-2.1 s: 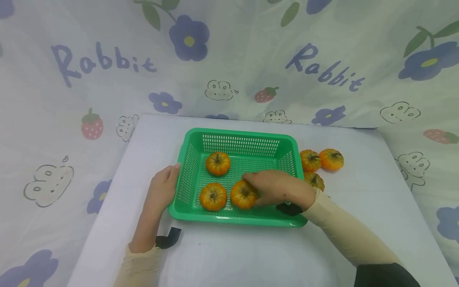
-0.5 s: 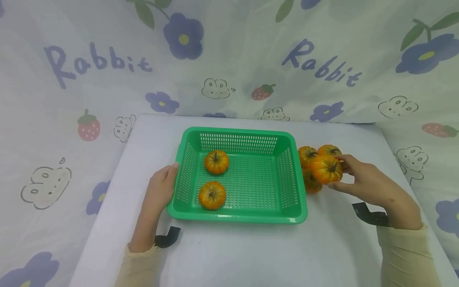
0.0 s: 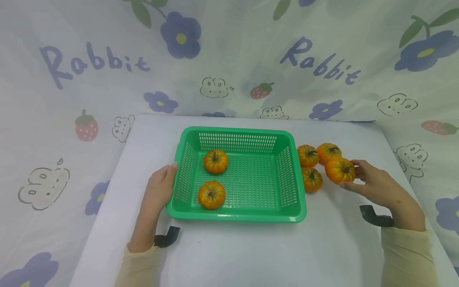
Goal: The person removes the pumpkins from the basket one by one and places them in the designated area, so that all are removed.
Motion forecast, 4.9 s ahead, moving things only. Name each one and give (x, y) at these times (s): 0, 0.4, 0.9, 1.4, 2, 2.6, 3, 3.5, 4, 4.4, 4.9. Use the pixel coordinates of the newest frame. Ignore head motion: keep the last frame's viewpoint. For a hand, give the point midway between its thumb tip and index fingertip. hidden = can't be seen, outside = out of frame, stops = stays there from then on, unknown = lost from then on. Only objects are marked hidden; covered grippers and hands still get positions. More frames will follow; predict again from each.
small orange pumpkin: (340, 171) (338, 173) (335, 175) (334, 175) stops
right hand: (345, 175) (342, 177) (340, 179) (338, 179) (336, 180) (339, 181) (337, 173) (281, 169) (232, 186) (209, 195) (206, 202)

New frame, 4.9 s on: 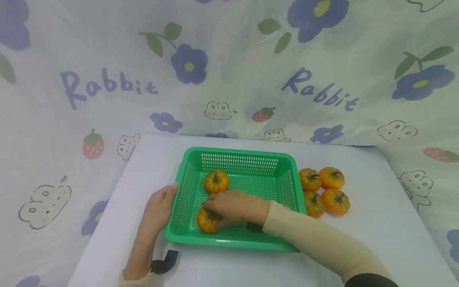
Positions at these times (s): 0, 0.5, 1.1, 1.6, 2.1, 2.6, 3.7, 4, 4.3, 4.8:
small orange pumpkin: (210, 219) (210, 219) (211, 218) (214, 215) (239, 199) (291, 181) (363, 169) (363, 172) (358, 176) (353, 180)
right hand: (206, 222) (206, 222) (208, 221) (212, 218) (236, 200) (293, 182) (366, 169) (367, 173) (363, 176) (357, 180)

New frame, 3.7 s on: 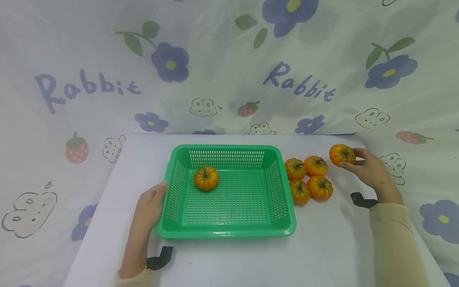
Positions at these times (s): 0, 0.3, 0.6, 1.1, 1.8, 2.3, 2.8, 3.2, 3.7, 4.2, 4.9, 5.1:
small orange pumpkin: (342, 155) (343, 159) (338, 163) (334, 167) stops
right hand: (346, 156) (347, 159) (343, 163) (338, 167) (339, 165) (328, 152) (268, 158) (226, 167) (205, 177) (202, 177) stops

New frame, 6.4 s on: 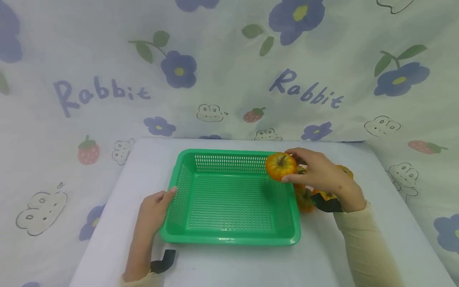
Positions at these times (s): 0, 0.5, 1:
small orange pumpkin: (281, 167) (342, 170) (359, 189)
right hand: (281, 168) (345, 173) (366, 193)

